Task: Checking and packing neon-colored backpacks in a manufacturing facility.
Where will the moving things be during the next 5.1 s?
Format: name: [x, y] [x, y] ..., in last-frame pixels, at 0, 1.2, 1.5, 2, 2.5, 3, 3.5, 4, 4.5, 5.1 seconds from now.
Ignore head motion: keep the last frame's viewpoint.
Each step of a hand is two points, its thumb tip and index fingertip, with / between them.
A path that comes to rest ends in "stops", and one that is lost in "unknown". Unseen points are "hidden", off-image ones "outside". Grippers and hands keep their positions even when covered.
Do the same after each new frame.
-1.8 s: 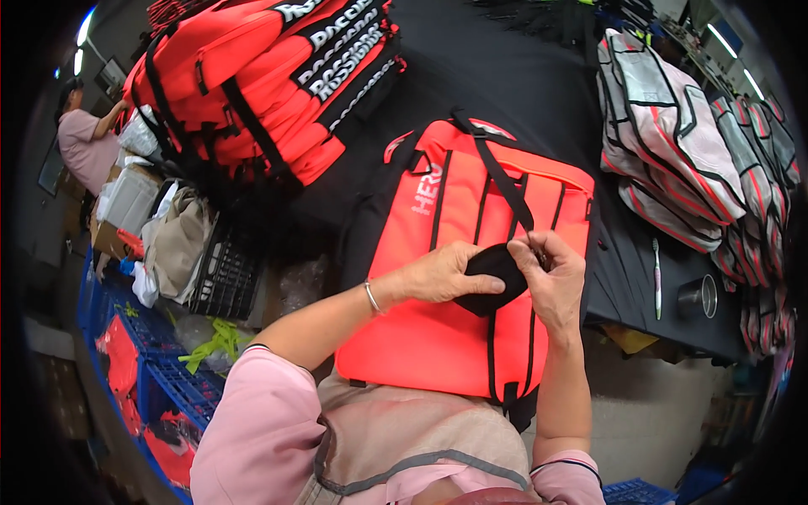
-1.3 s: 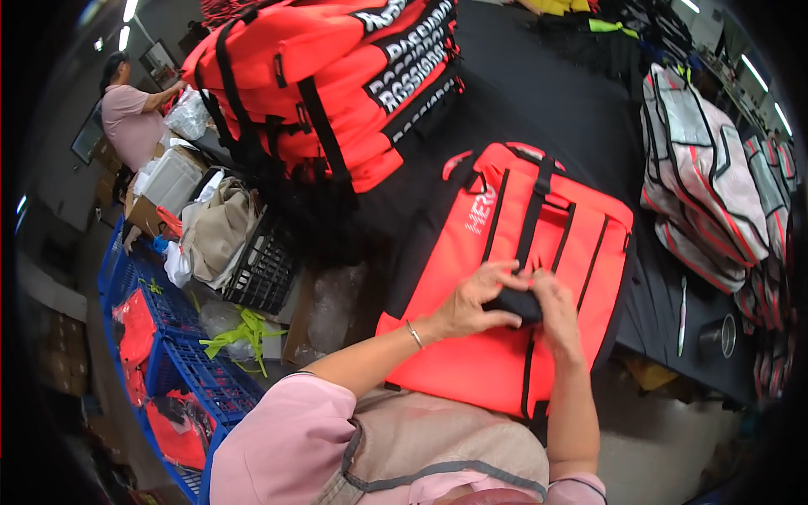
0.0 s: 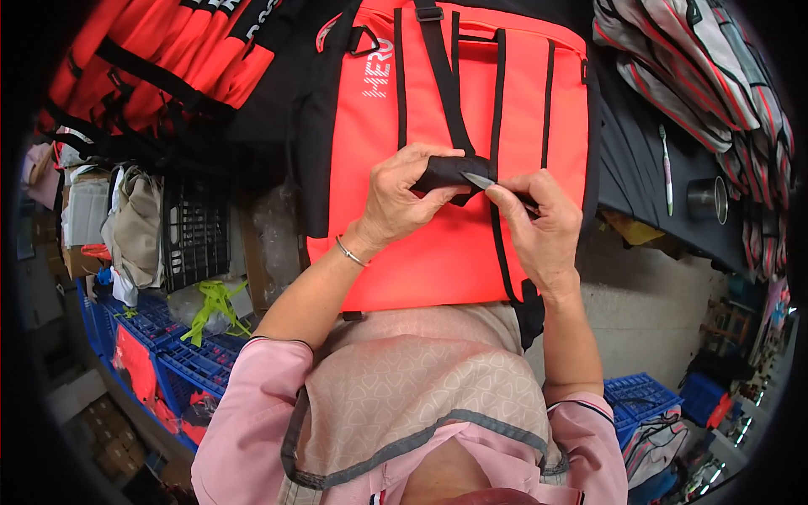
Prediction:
neon orange backpack: [452, 141] [449, 147] [451, 151] [451, 160] [452, 155] [450, 153] [451, 151] [450, 156] stops
black thread snips with orange cord: [495, 188] [506, 197] [515, 193] [522, 198] [553, 292] [558, 186] [488, 157] [512, 244] [473, 246] [479, 247]
left hand: [458, 187]/[461, 163] [447, 269]/[455, 234] [433, 243]/[436, 235] [461, 272]/[435, 242] [461, 228]/[447, 219] [440, 246]/[423, 255] [452, 241]/[440, 246] [450, 231]/[437, 243] [452, 229]/[425, 246] [453, 231]/[421, 246]
right hand: [499, 189]/[508, 185] [482, 202]/[484, 206] [491, 191]/[500, 209] [496, 198]/[498, 216] [516, 301]/[527, 281] [548, 187]/[553, 169] [479, 158]/[488, 145] [505, 256]/[510, 217] [486, 259]/[483, 235] [485, 255]/[478, 241]

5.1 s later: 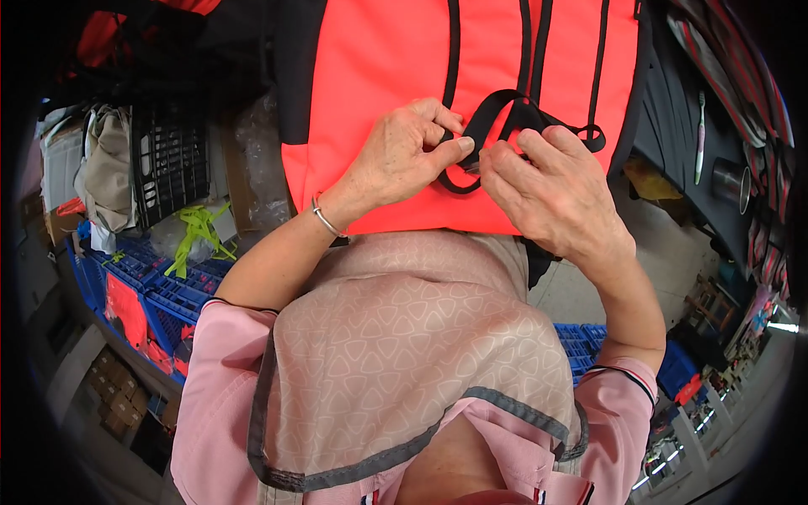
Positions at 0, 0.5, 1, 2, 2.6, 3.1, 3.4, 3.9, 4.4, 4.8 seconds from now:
neon orange backpack: [470, 69] [469, 69] [471, 69] [471, 58] [477, 52] stops
black thread snips with orange cord: [501, 172] [506, 174] [470, 207] hidden [653, 99] [676, 75] stops
white and green toothbrush: [701, 139] [701, 139] [701, 139] [701, 139] [701, 139] [701, 139] [700, 137] [753, 218] [742, 221] [742, 232]
left hand: [464, 148]/[424, 162] [464, 145]/[436, 163] [464, 142]/[441, 161] [462, 135]/[442, 145] [367, 22]/[335, 53] [515, 12]/outside [491, 68]/[520, 6] [491, 68]/[514, 8] [498, 67]/[515, 9] outside
right hand: [504, 182]/[498, 165] [512, 190]/[518, 167] [475, 183]/[467, 173] [498, 180]/[499, 171] [625, 89]/[639, 78] [668, 80]/[679, 80] [688, 147]/[695, 151] [748, 224]/[746, 224] [737, 232]/[735, 231] [733, 245]/[732, 244]

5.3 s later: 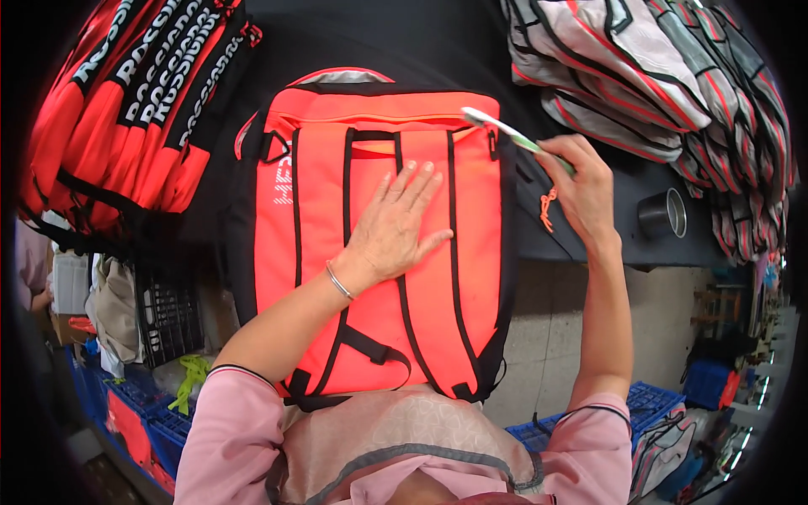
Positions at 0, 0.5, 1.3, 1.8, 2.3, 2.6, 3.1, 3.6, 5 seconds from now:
white and green toothbrush: [518, 138] [487, 125] [502, 125] [477, 100] [365, 119] [335, 118] [431, 118] [395, 117] [608, 192]
left hand: [447, 230]/[435, 170] [446, 238]/[436, 175] [444, 239]/[440, 177] [357, 193]/[332, 138] [368, 239]/[344, 184] [372, 238]/[347, 182] [366, 241]/[343, 184] [369, 239]/[345, 183] [261, 219]/[239, 188]
right hand: [542, 157]/[547, 151] [513, 132]/[525, 127] [527, 131]/[537, 127] [512, 118]/[519, 116] [404, 118]/[417, 112] [383, 114]/[398, 105] [464, 119]/[479, 112] [428, 114]/[444, 108] [615, 220]/[619, 212]

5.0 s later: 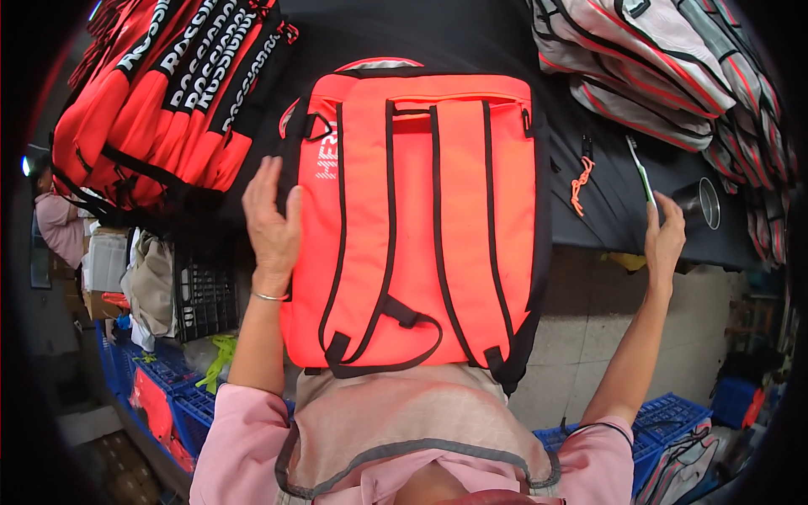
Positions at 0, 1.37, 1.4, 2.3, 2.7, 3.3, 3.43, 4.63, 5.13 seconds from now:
neon orange backpack: [414, 215] [290, 102] [321, 123] [365, 226] hidden [94, 89] [82, 101] [89, 55] [89, 55]
pale pink inside-out bag with black trim: [650, 38] [650, 38] [650, 38] [650, 38] [650, 38] [650, 38] [650, 38] [650, 38] [630, 10]
left hand: [301, 191]/[281, 162] [88, 87]/[124, 102] [108, 88]/[131, 100] [240, 254]/[259, 212] unknown
right hand: [651, 204]/[655, 196] [739, 111]/[709, 83] [720, 114]/[692, 87] [607, 162]/[618, 113] unknown

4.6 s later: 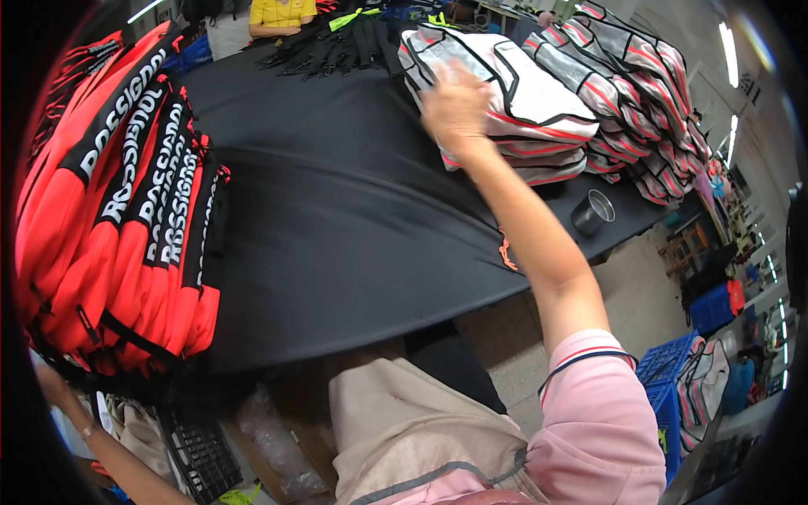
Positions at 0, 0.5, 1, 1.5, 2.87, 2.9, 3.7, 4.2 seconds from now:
black thread snips with orange cord: hidden [498, 213] hidden hidden hidden hidden [499, 210] [500, 261]
pale pink inside-out bag with black trim: [505, 86] [500, 87] [415, 210] [360, 206] [419, 184] [410, 189] [362, 252] [343, 286]
right hand: [422, 97]/[439, 66] [485, 107]/[490, 94] [469, 306]/[461, 292] [463, 155]/[456, 155] [649, 66]/[640, 65] [630, 81]/[621, 81] [472, 215]/[484, 208] [498, 246]/[498, 241]

